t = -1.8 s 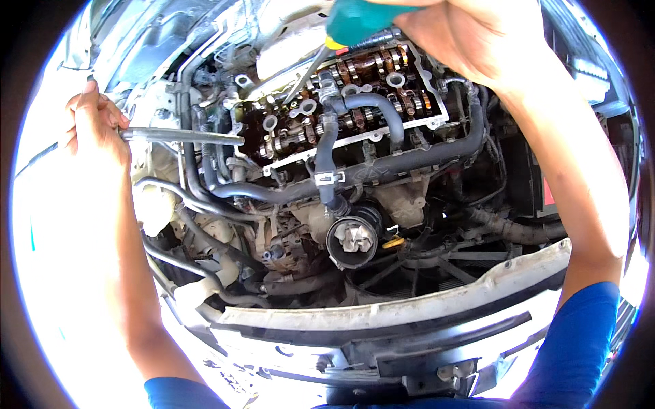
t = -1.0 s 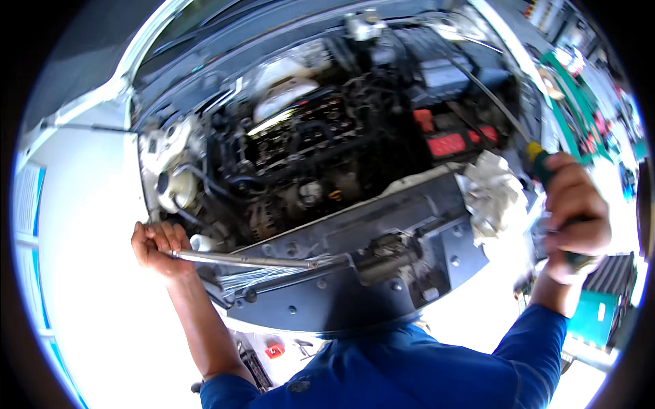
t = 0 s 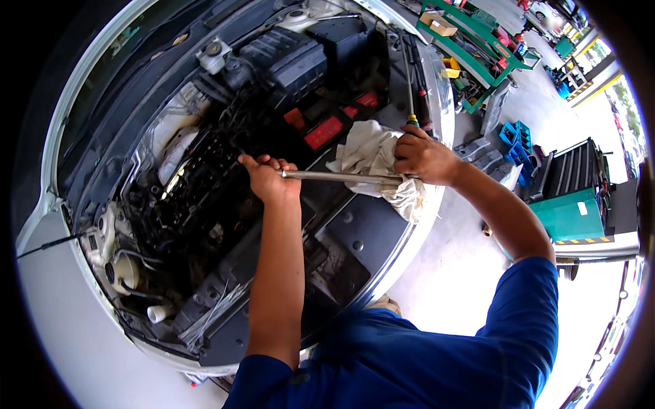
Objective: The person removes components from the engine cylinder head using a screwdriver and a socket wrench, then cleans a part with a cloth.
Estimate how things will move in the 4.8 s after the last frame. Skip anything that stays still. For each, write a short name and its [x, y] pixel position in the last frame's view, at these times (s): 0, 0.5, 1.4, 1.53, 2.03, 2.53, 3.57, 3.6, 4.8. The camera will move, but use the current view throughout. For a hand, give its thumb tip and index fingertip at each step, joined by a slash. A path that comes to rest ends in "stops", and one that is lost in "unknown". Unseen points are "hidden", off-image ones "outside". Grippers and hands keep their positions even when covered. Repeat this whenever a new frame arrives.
green and yellow handled long screwdriver: [412, 119] [410, 105] [419, 112] [419, 112] hidden hidden hidden hidden hidden
steel L-shaped socket wrench: [340, 177] [356, 182] [355, 196] [351, 194] hidden hidden hidden hidden hidden
red and black handled screwdriver: [422, 93] [422, 93] [424, 97] [430, 96] [238, 152] [138, 241] [156, 217] [155, 215] [155, 210]
left hand: [237, 157]/[265, 162] [279, 144]/[292, 158] [382, 213]/[385, 180] [384, 213]/[385, 181] [275, 190]/[260, 163] [146, 251]/[144, 243] [157, 225]/[157, 219] [157, 224]/[157, 218] [151, 214]/[149, 211]
right hand: [408, 168]/[406, 167] [408, 148]/[402, 146] [425, 109]/[430, 106] [437, 106]/[441, 101] [261, 180]/[260, 163] [312, 199]/[312, 191] [181, 177]/[182, 173] [178, 178]/[179, 175] [180, 196]/[184, 189]

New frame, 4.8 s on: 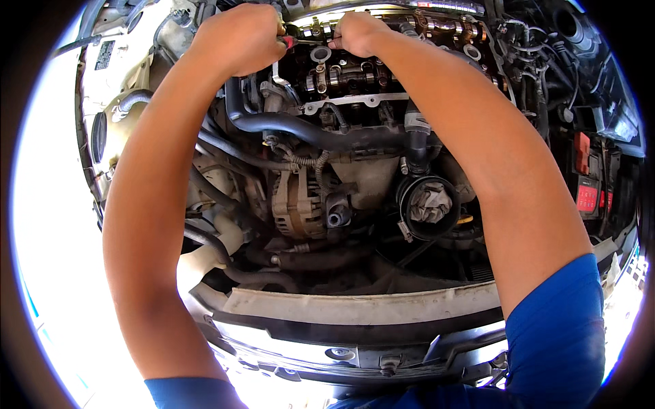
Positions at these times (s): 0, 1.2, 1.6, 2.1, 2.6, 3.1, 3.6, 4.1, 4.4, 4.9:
red and black handled screwdriver: [288, 42] [287, 27] [284, 31] [261, 17] [203, 80] [201, 96] [159, 324] outside outside [496, 401]
metal roller rocker arm: hidden hidden hidden hidden hidden [343, 28] [407, 43] hidden hidden hidden
left hand: [271, 46]/[268, 36] [275, 20]/[260, 29] [263, 24]/[248, 34] [246, 15]/[225, 28] [187, 87]/[191, 76] [186, 106]/[194, 94] [165, 305]/[164, 259] outside/[370, 406] [430, 393]/[444, 384] [466, 359]/[481, 354]
right hand: [329, 44]/[342, 39] [328, 44]/[339, 41] [331, 45]/[342, 43] [335, 45]/[340, 41] [340, 51]/[335, 41] [339, 34]/[344, 29] outside/[414, 20] unknown

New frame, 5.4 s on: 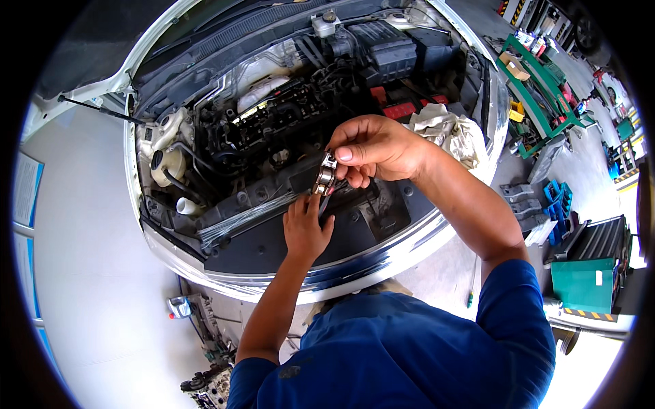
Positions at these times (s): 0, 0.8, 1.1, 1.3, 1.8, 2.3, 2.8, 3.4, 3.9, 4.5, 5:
metal roller rocker arm: [325, 175] [259, 265] [250, 271] [247, 268] [260, 262] [231, 264] [237, 266] [262, 270] [261, 267] [273, 259] [272, 256]
small cylindrical valve lash adjuster: hidden [277, 265] [269, 273] [270, 269] [281, 262] [314, 239] [334, 247] [284, 270] [281, 266] hidden hidden
left hand: [329, 216]/[318, 191] [262, 275]/[262, 247] [255, 278]/[251, 252] [253, 275]/[245, 251] [261, 270]/[258, 251] [234, 264]/[236, 254] [240, 268]/[243, 257] [263, 276]/[264, 256] [265, 274]/[262, 254] [271, 267]/[267, 249] [271, 263]/[270, 244]
right hand: [337, 150]/[327, 156] [277, 277]/[269, 256] [264, 282]/[259, 265] [262, 279]/[260, 262] [268, 269]/[265, 257] [299, 244]/[299, 233] [313, 247]/[315, 241] [280, 281]/[278, 262] [277, 276]/[275, 258] [284, 262]/[278, 244] [278, 264]/[273, 243]

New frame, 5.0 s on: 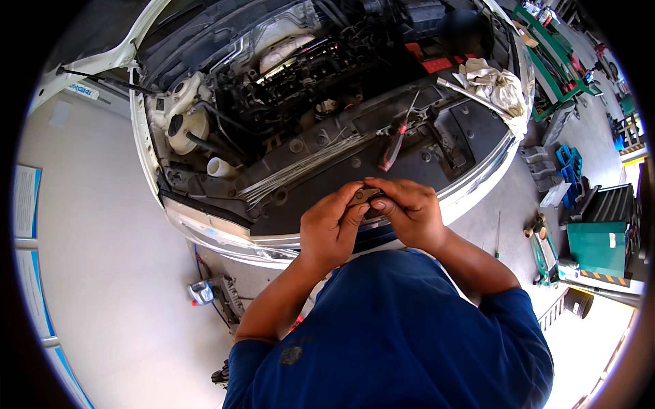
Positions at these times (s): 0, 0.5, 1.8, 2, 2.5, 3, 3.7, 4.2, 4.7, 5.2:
metal roller rocker arm: [363, 195] [359, 191] [369, 202] [369, 202] [362, 197] [394, 171] [482, 125] [488, 88] [503, 96] [510, 99]
left hand: [362, 204]/[359, 182] [357, 198]/[355, 179] [358, 202]/[370, 197] [357, 202]/[369, 199] [353, 202]/[362, 198] [359, 208]/[355, 185] [392, 212]/[390, 198] [439, 182]/[435, 169] [477, 97]/[469, 85] [484, 98]/[479, 97]
right hand: [372, 204]/[366, 179] [374, 192]/[370, 182] [379, 205]/[376, 191] [379, 207]/[378, 193] [370, 206]/[366, 187] [400, 175]/[396, 168] [487, 133]/[489, 125] [496, 92]/[495, 90] [510, 101]/[507, 97] [517, 103]/[514, 98]

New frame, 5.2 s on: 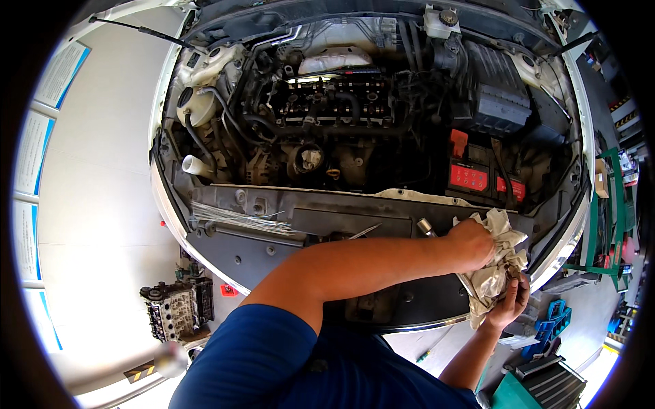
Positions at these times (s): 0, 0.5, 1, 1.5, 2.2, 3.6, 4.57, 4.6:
metal roller rocker arm: [513, 272] [550, 263] [454, 271] [381, 237] [333, 179] [328, 192] stops
left hand: [481, 256]/[478, 250] [370, 282]/[382, 263] [197, 233]/[196, 224] [164, 174]/[166, 168] [157, 185]/[160, 177] [158, 179]/[161, 179] stops
right hand: [515, 283]/[518, 273] [554, 277]/[556, 267] [460, 283]/[466, 269] [380, 246]/[391, 238] [338, 179]/[340, 172] [332, 197]/[332, 186] stops

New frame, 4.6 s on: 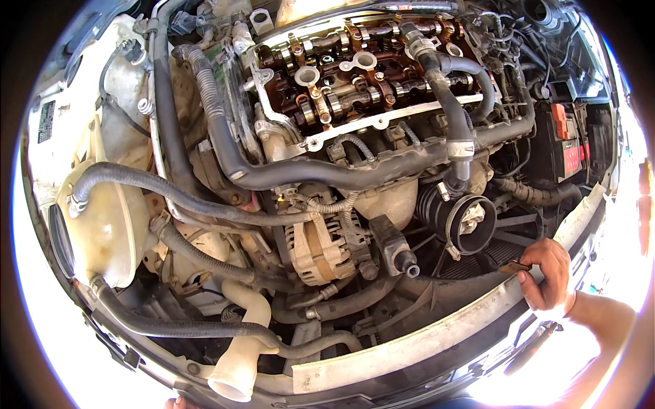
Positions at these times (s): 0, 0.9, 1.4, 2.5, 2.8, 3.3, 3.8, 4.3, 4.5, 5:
metal roller rocker arm: [514, 268] [509, 267] [508, 267] [513, 269] [509, 264] [503, 241] [461, 408] outside outside outside
left hand: outside/[182, 394] outside/[180, 390] outside/[182, 388] outside/[182, 389] outside/[181, 389] [181, 406]/[171, 387] [216, 408]/[202, 403] outside outside outside
right hand: [524, 276]/[528, 264] [519, 274]/[525, 264] [518, 274]/[523, 263] [521, 273]/[528, 264] [516, 272]/[524, 261] [501, 255]/[505, 237] [469, 406]/[478, 401] outside outside outside

